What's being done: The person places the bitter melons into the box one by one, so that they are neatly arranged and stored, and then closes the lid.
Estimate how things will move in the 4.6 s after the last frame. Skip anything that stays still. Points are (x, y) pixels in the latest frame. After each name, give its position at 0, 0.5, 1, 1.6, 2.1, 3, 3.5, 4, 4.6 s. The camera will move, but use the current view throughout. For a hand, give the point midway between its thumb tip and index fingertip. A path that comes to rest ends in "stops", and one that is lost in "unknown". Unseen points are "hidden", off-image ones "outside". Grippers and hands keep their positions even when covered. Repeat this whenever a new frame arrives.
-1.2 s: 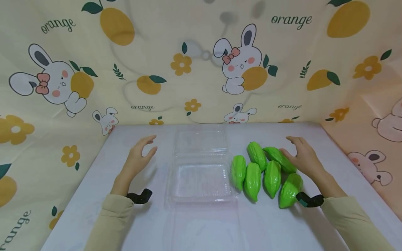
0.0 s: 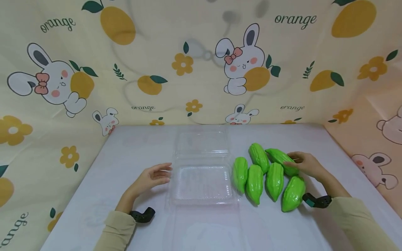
green bitter melon: (283, 161) (284, 159) (287, 156) (286, 154) (279, 154) (259, 160) (242, 164) (227, 168) (212, 173)
right hand: (288, 159) (290, 158) (294, 155) (292, 153) (287, 152) (265, 162) (250, 164) (233, 168) (217, 173)

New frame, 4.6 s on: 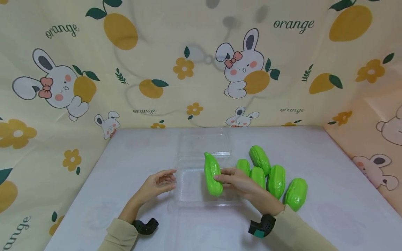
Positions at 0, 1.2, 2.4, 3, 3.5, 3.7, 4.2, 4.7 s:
green bitter melon: (213, 175) (193, 181) (185, 184) stops
right hand: (218, 175) (199, 182) (193, 185) (199, 182) (207, 180) (211, 178) (228, 177) (248, 174)

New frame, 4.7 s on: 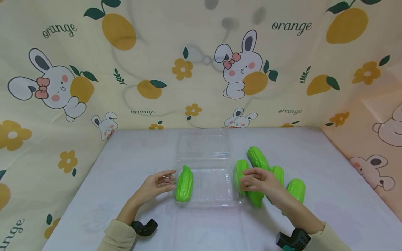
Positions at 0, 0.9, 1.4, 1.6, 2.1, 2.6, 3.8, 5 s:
right hand: (247, 175) (277, 169) (284, 169) (288, 169) (296, 171) (307, 174) (303, 185) (304, 182)

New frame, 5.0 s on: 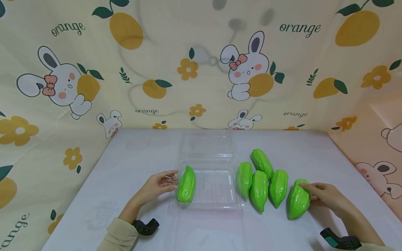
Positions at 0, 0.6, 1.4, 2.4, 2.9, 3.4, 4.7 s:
green bitter melon: (299, 198) (299, 192) (287, 186) (275, 182) (267, 180) (260, 178) (242, 173)
right hand: (308, 186) (308, 179) (296, 172) (282, 168) (274, 164) (266, 160) (249, 160)

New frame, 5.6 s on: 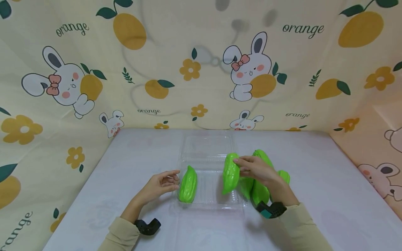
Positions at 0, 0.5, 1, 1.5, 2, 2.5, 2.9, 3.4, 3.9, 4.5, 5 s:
green bitter melon: (231, 173) (224, 174) (218, 176) (213, 178) (208, 181) (205, 182) (204, 184) stops
right hand: (238, 160) (230, 162) (224, 164) (219, 166) (214, 169) (211, 170) (211, 172) (212, 174) (211, 178) (214, 176) (219, 175)

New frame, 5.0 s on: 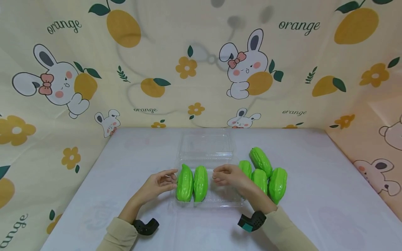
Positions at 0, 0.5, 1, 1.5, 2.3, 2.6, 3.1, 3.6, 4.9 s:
right hand: (217, 173) (225, 172) (236, 171) (248, 169) (272, 165) (277, 167) (286, 167) (290, 170) (285, 174)

